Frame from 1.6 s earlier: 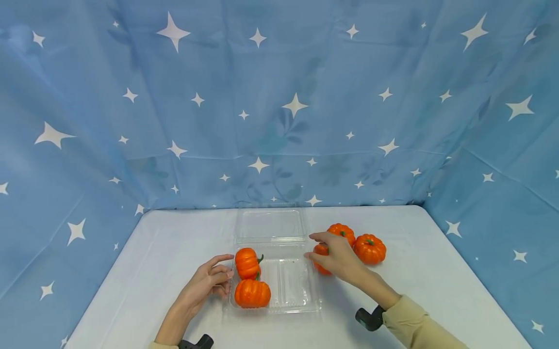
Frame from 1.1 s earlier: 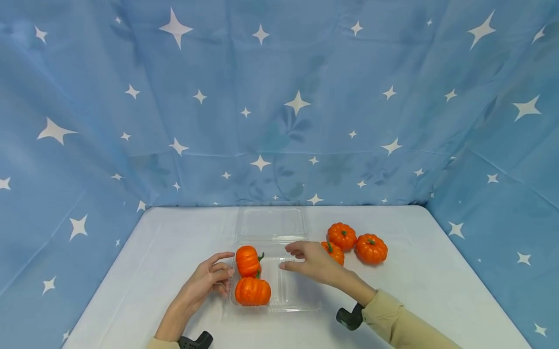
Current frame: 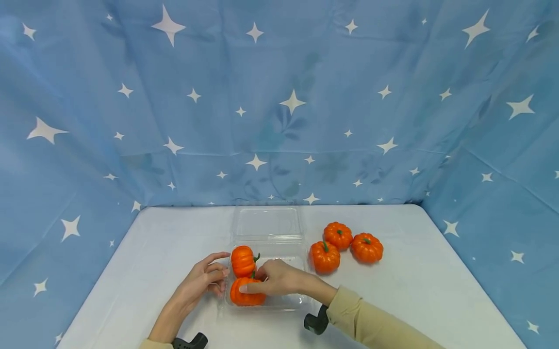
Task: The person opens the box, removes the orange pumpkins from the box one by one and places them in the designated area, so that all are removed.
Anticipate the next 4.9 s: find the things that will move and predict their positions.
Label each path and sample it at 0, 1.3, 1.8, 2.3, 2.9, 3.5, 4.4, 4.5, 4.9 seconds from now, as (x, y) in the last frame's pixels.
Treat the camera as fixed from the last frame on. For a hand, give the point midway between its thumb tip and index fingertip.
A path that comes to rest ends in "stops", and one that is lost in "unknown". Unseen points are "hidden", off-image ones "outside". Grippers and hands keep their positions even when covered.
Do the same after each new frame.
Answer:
orange pumpkin: (247, 292) (256, 290) (267, 282) (280, 271) (299, 264) (328, 265) (353, 282) (353, 282) (352, 277)
right hand: (256, 292) (262, 294) (272, 282) (285, 272) (306, 266) (336, 269) (360, 288) (360, 287) (359, 281)

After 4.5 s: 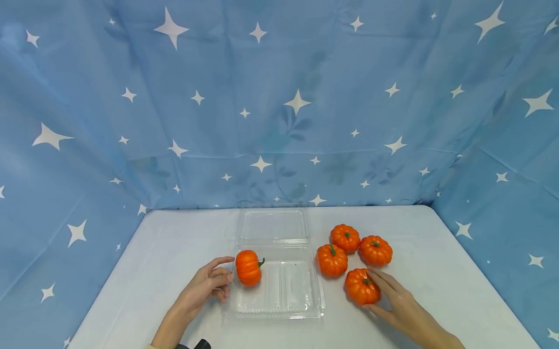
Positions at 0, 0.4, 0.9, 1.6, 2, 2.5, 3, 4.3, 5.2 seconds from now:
orange pumpkin: (249, 268) (249, 268) (249, 268) (249, 268) (249, 268) (249, 268) (248, 267) (250, 266) (268, 269)
right hand: (369, 292) (368, 286) (350, 271) (303, 260) (285, 260) (273, 271) (258, 273) (254, 270) (270, 269)

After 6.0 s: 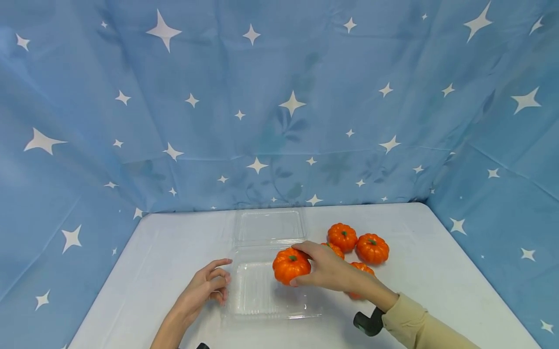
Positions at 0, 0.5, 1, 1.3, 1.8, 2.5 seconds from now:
orange pumpkin: (292, 267) (316, 262) (343, 261) (362, 262) (386, 267) (395, 274)
right hand: (294, 265) (320, 262) (350, 259) (366, 259) (391, 267) (401, 274)

